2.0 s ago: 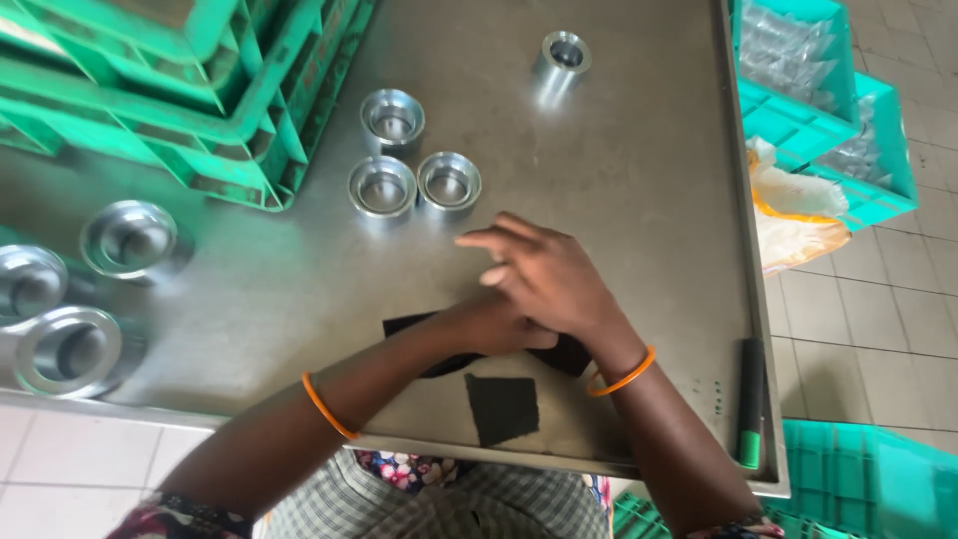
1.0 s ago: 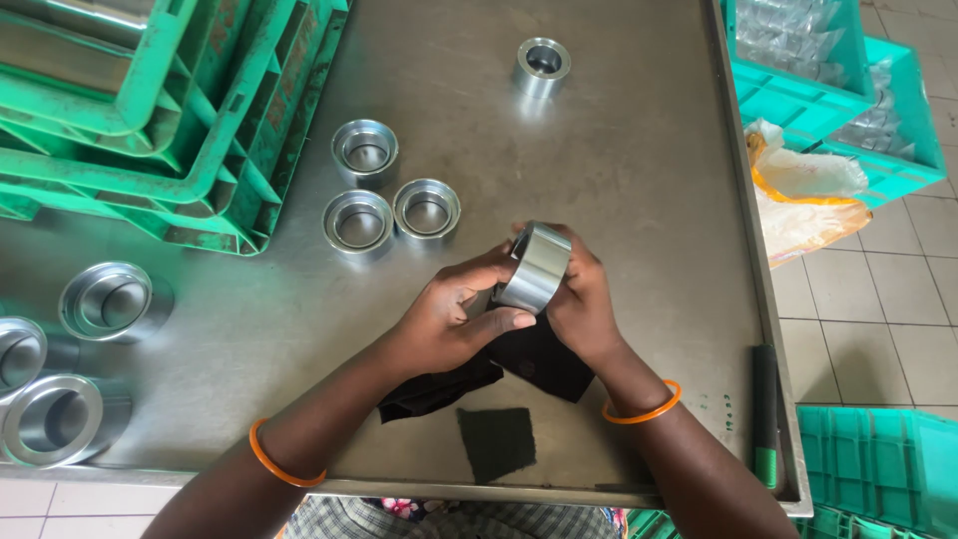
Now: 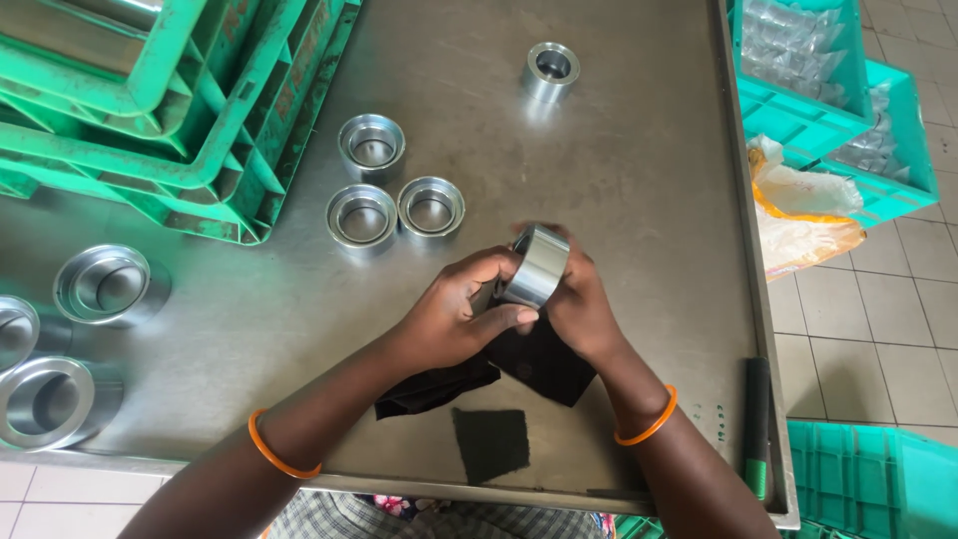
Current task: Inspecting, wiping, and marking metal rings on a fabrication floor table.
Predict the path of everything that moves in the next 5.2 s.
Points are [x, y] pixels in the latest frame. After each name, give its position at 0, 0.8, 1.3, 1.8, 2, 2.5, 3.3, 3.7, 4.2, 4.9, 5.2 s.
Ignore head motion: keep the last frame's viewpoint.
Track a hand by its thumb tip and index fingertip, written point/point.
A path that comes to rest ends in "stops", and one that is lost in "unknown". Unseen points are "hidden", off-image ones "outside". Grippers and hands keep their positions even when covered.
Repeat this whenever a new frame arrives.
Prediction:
shiny metal ring: [536, 266] [484, 250] [473, 269] [461, 268] [459, 278] [449, 272] [445, 275] [451, 277] [454, 275] [466, 282] [479, 286]
left hand: [530, 317]/[530, 288] [433, 204]/[483, 215] [424, 210]/[483, 210] [410, 217]/[466, 206] [421, 228]/[469, 213] [406, 231]/[441, 205] [408, 234]/[445, 204] [415, 237]/[452, 207] [415, 236]/[452, 206] [430, 236]/[468, 209] [464, 268]/[467, 221]
right hand: [529, 274]/[521, 231] [487, 296]/[499, 236] [443, 317]/[451, 254] [458, 363]/[460, 317] [395, 304]/[435, 229] [395, 248]/[410, 245] [365, 275]/[394, 248] [373, 276]/[400, 251] [395, 267]/[419, 248] [409, 277]/[418, 252] [506, 201]/[508, 199]

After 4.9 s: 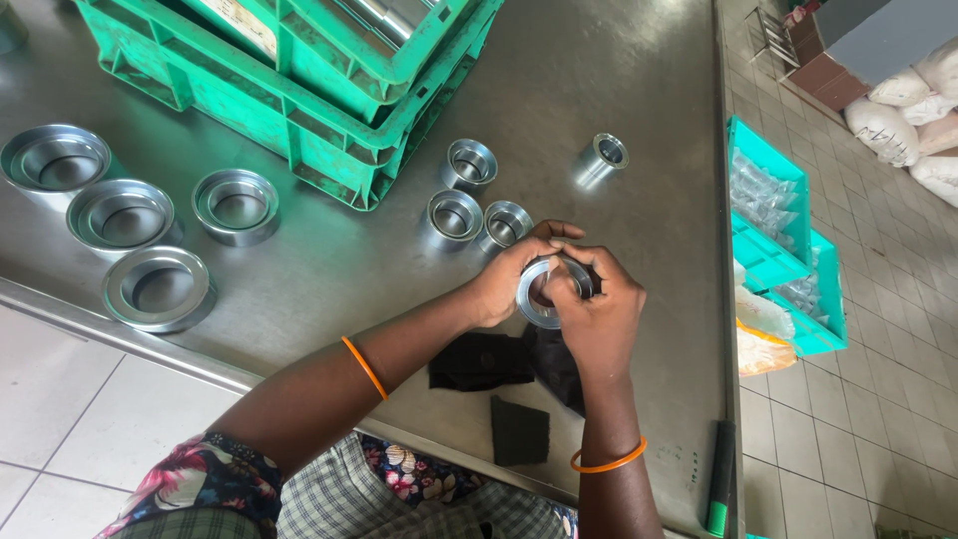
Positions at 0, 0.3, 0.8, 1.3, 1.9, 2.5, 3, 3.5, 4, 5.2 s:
shiny metal ring: [554, 290] [557, 298] [531, 286] [510, 253] stops
shiny metal ring: [605, 154] [605, 154] [617, 174] [619, 295] [637, 309] [613, 349] [611, 345] [610, 345] [601, 362] [611, 364]
left hand: [548, 245]/[579, 233] [578, 274]/[573, 242] [545, 318]/[545, 276] [607, 321]/[601, 304] [621, 349]/[630, 321] [606, 378]/[593, 363] [613, 375]/[603, 354] [605, 371]/[598, 359] [591, 380]/[597, 366] [598, 388]/[602, 370]
right hand: [552, 266]/[561, 250] [633, 230]/[626, 230] [597, 198]/[612, 174] [625, 299]/[625, 267] [614, 307]/[626, 272] [593, 286]/[598, 282] [623, 279]/[606, 312] [621, 281]/[577, 286] [612, 303]/[580, 281] [639, 305]/[590, 299]

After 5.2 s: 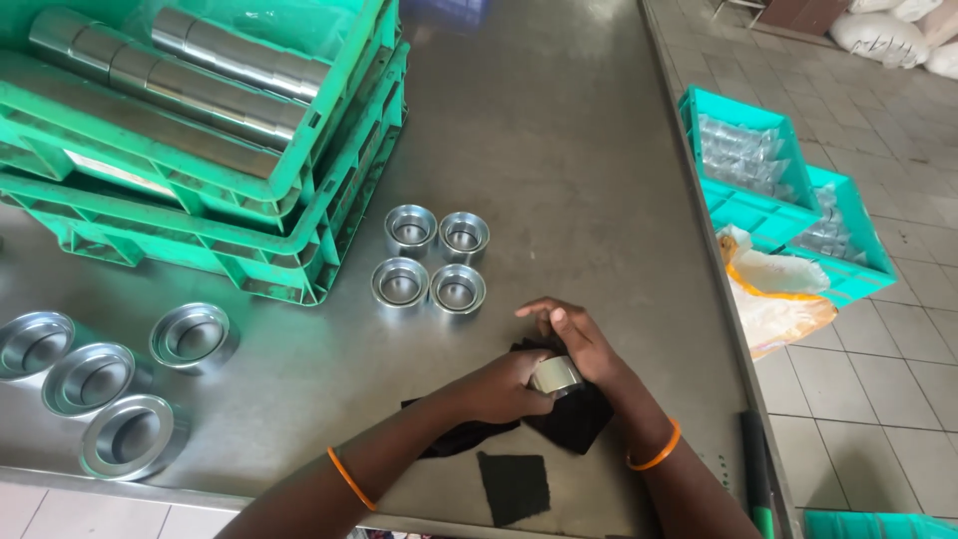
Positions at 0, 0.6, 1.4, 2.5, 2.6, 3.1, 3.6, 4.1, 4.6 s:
shiny metal ring: [555, 374] [553, 376] [550, 373] [539, 298] [546, 307] [552, 312] [544, 307] [550, 311] [500, 301]
left hand: [550, 402]/[558, 381] [549, 403]/[556, 385] [550, 404]/[555, 389] [542, 340]/[546, 308] [547, 350]/[552, 316] [552, 353]/[555, 325] [546, 349]/[546, 322] [553, 351]/[550, 329] [470, 271]/[495, 287]
right hand: [556, 310]/[519, 314] [537, 320]/[510, 324] [531, 311]/[500, 323] [554, 307]/[530, 295] [547, 314]/[527, 289] [543, 319]/[532, 287] [558, 305]/[544, 270] [541, 322]/[532, 292] [522, 316]/[521, 271]

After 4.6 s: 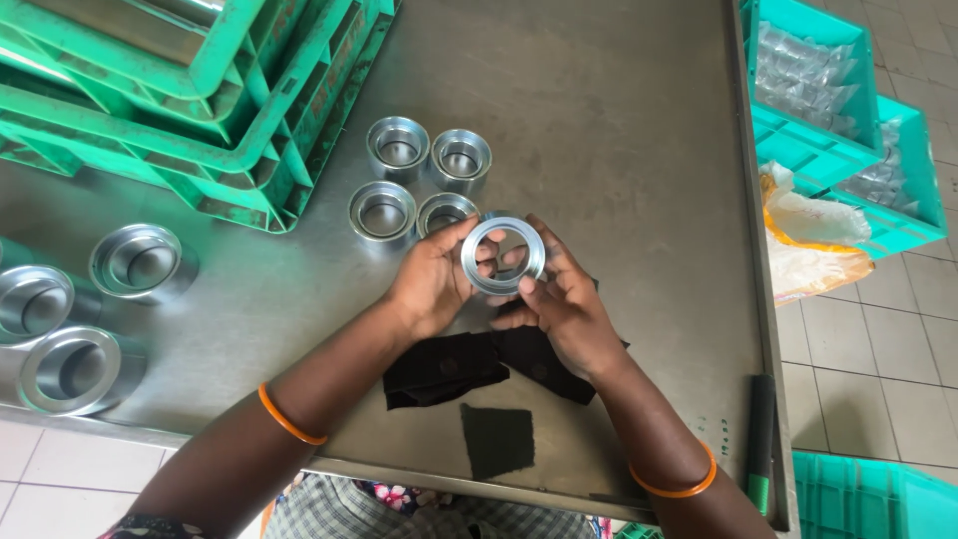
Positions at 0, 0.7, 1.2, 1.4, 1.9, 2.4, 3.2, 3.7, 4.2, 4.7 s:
shiny metal ring: [501, 255] [525, 272] [501, 243] [476, 251] [460, 295] [456, 286] [490, 247] [453, 246] [452, 250] [462, 239]
black marker pen: [760, 433] [760, 433] [760, 433] [760, 433] [760, 433] [760, 433] [760, 433] [762, 427] [764, 421] [726, 409]
green marker cap: [757, 496] [757, 496] [757, 496] [757, 496] [757, 496] [757, 496] hidden hidden hidden [833, 415]
left hand: [469, 216]/[497, 238] [504, 237]/[523, 260] [450, 197]/[503, 214] [433, 195]/[504, 212] [446, 218]/[512, 220] [443, 227]/[489, 201] [453, 193]/[510, 228] [423, 195]/[476, 192] [419, 198]/[475, 197] [434, 188]/[485, 188]
right hand: [524, 276]/[530, 220] [493, 293]/[523, 248] [501, 288]/[524, 224] [473, 327]/[471, 289] [423, 347]/[440, 281] [502, 332]/[493, 316] [484, 296]/[481, 270] [622, 336]/[625, 308] [744, 445]/[782, 443] [806, 414]/[812, 375]

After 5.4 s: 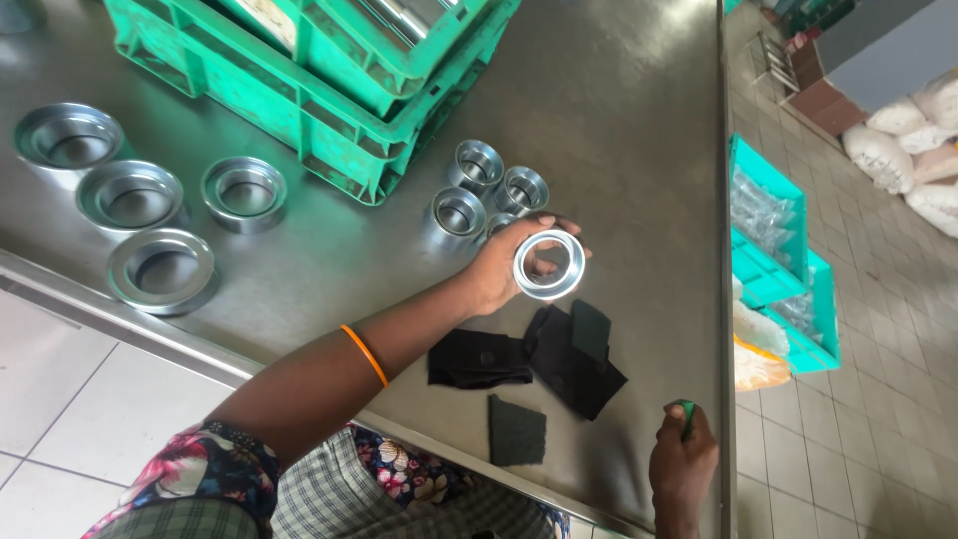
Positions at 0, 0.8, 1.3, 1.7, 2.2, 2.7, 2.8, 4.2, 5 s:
black marker pen: [684, 427] [656, 421] [649, 407] [654, 474] [640, 427] [610, 431] [618, 426] [594, 321] [598, 312]
green marker cap: [686, 409] [657, 390] [641, 363] [629, 383] stops
left hand: [544, 220]/[573, 232] [531, 209]/[570, 226] [527, 209]/[567, 223] [530, 211]/[565, 226] [533, 214]/[566, 231] [533, 213]/[568, 228] [532, 213]/[565, 227] [528, 221]/[569, 222] [538, 224]/[571, 229]
right hand: [678, 406]/[666, 413] [651, 403]/[649, 412] [628, 390]/[655, 383] [648, 481]/[671, 434] [647, 423]/[714, 424] [603, 401]/[604, 394] [613, 393]/[607, 379] [560, 272]/[585, 268] [564, 266]/[588, 265]

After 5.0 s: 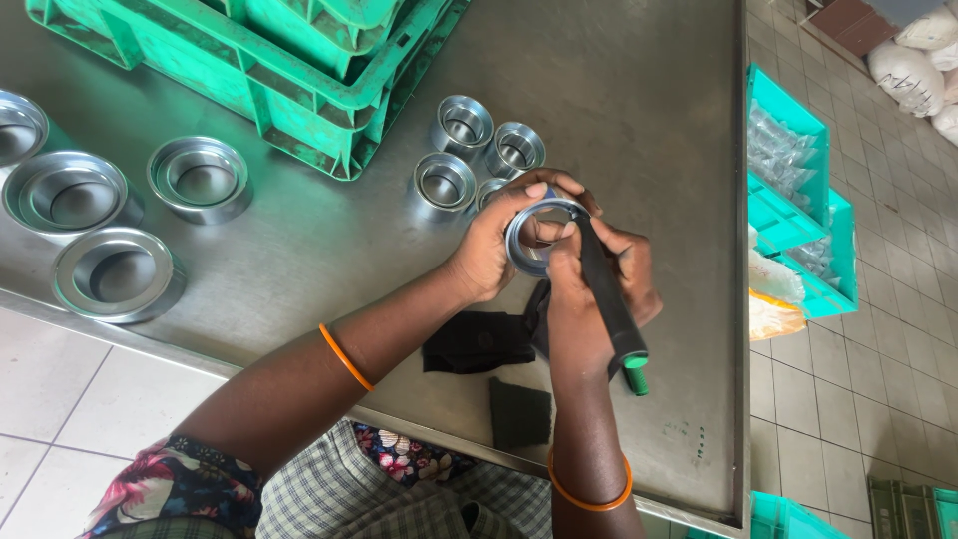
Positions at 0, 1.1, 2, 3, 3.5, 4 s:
shiny metal ring: [548, 237] [549, 235] [558, 253] [506, 230] stops
black marker pen: [609, 293] [630, 307] [698, 384] [658, 383] [694, 382] [646, 378]
green marker cap: [636, 382] hidden hidden [701, 360] [624, 294] [624, 291]
left hand: [534, 184]/[573, 187] [533, 183]/[576, 190] [566, 207]/[591, 215] [639, 307]/[633, 293] [584, 262]/[598, 284] [578, 277]/[594, 291]
right hand: [567, 232]/[594, 231] [590, 235]/[605, 241] [663, 309]/[672, 307] [636, 354]/[669, 340] [688, 349]/[641, 311] [627, 335]/[623, 299]

